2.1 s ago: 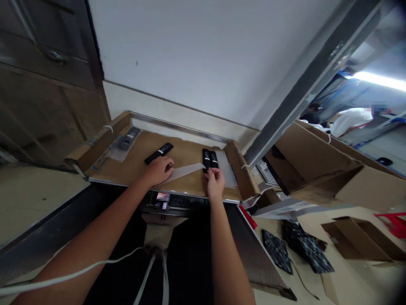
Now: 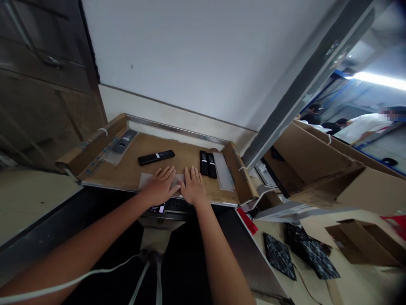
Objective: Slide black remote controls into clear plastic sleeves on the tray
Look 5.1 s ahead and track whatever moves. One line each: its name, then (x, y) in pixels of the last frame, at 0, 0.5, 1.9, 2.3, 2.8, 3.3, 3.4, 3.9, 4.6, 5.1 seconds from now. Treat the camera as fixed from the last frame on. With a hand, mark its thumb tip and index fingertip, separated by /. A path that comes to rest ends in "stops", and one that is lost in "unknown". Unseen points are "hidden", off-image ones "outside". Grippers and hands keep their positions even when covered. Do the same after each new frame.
clear plastic sleeve: (163, 183) (164, 183) (223, 169) stops
black remote control: (157, 157) (157, 157) (157, 157) (157, 157) (157, 157) (166, 159) (178, 162) (180, 161) (196, 161) (196, 161)
left hand: (180, 185)/(178, 172) (148, 194)/(154, 178) (152, 239)/(156, 240) (154, 239)/(156, 241) (149, 208)/(151, 210) (170, 168)/(164, 161) (178, 171)/(175, 162) (173, 160)/(174, 161) (172, 160)/(174, 166) (161, 156)/(162, 154)
right hand: (181, 180)/(187, 169) (184, 178)/(190, 169) (231, 179)/(227, 176) (209, 180)/(204, 178) (185, 171)/(186, 177) (187, 170)/(187, 174) (190, 169)/(190, 173) (183, 170)/(189, 167) (193, 166)/(199, 165) (186, 166)/(186, 169)

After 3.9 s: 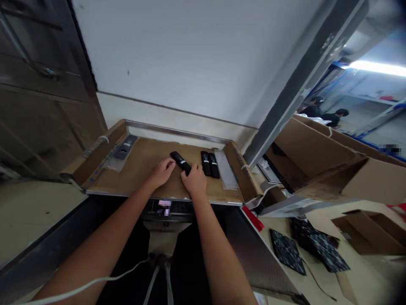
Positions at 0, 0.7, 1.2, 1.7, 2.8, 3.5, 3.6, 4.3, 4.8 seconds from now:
black remote control: (182, 164) (197, 163) stops
black remote control: (126, 147) (126, 147) (126, 147) hidden (166, 174) (169, 174) (169, 175) (165, 170) (163, 166)
clear plastic sleeve: (122, 153) (122, 153) (122, 153) hidden (158, 175) (160, 175) (161, 174) (159, 172) (162, 166)
left hand: (175, 163)/(176, 163) (174, 163)/(175, 169) (163, 159)/(163, 158) unknown
right hand: (185, 172)/(191, 169) (195, 167)/(200, 166) (188, 168)/(188, 171) (185, 168)/(186, 172) (183, 169)/(185, 173) (188, 165)/(187, 172) (188, 166)/(187, 172) (185, 165)/(186, 176) (183, 156)/(184, 167)

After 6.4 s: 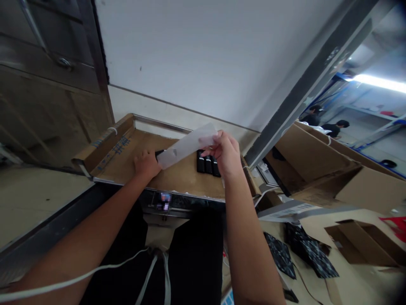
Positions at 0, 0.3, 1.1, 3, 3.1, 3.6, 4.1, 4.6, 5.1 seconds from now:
black remote control: (159, 154) (168, 152) stops
clear plastic sleeve: (187, 146) (175, 156) (170, 165) (178, 166) (178, 165) (177, 164) (173, 154) (173, 151) (187, 154)
left hand: (160, 161)/(155, 154) (162, 158)/(156, 155) (142, 142)/(150, 144) (162, 160)/(164, 155) (159, 159)/(163, 155) (154, 156)/(159, 153) (152, 153)/(154, 149) (162, 158)/(159, 148) (188, 167)/(179, 152)
right hand: (213, 134)/(214, 141) (203, 149)/(204, 152) (196, 164)/(196, 167) (202, 161)/(200, 170) (203, 162)/(201, 171) (204, 162)/(200, 171) (209, 162)/(201, 168) (192, 162)/(190, 169) (190, 161)/(185, 169)

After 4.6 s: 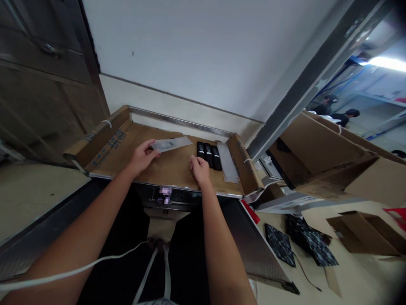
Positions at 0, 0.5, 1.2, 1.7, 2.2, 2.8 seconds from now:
clear plastic sleeve: (172, 144) (186, 147) (188, 148) (190, 148) (186, 152) (186, 153)
left hand: (160, 151)/(157, 141) (187, 160)/(178, 145) (193, 176)/(184, 149) (195, 182)/(190, 153) (189, 174)/(190, 165) (184, 164)/(182, 163)
right hand: (192, 155)/(189, 163) (189, 154)/(184, 163) (196, 153)/(196, 156) (196, 155)/(194, 154) (192, 157)/(194, 152) (190, 166)/(188, 164)

